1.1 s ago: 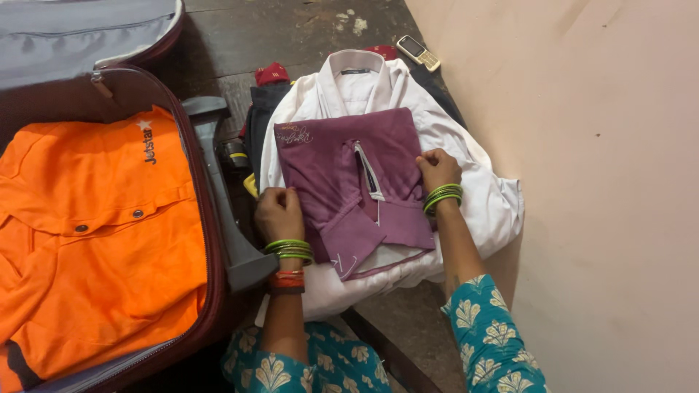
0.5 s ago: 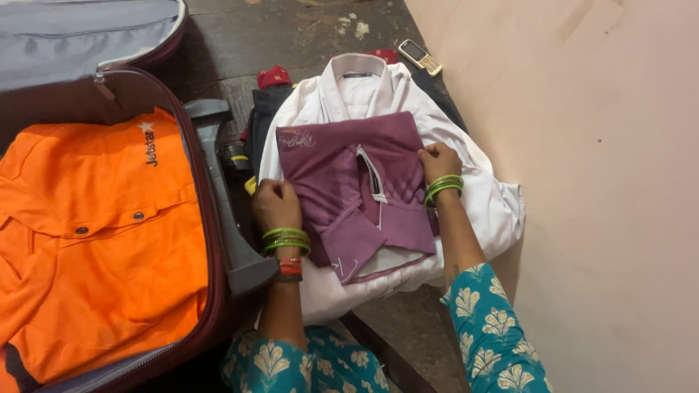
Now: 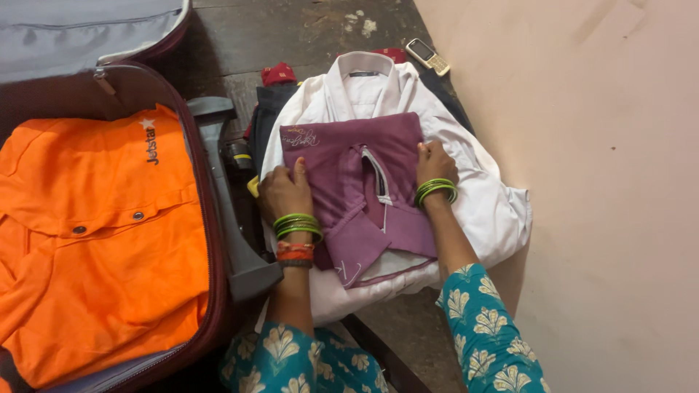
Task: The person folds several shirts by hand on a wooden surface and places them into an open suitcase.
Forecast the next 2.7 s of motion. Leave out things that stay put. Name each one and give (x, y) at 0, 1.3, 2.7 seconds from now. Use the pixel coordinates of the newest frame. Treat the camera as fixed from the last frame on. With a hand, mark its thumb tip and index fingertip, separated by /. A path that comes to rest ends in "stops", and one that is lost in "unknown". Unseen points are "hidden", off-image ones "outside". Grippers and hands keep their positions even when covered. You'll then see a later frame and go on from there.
left hand: (295, 162)/(286, 178) (371, 209)/(360, 173) (316, 223)/(326, 210)
right hand: (422, 145)/(429, 151) (379, 206)/(390, 169) (331, 255)/(341, 202)

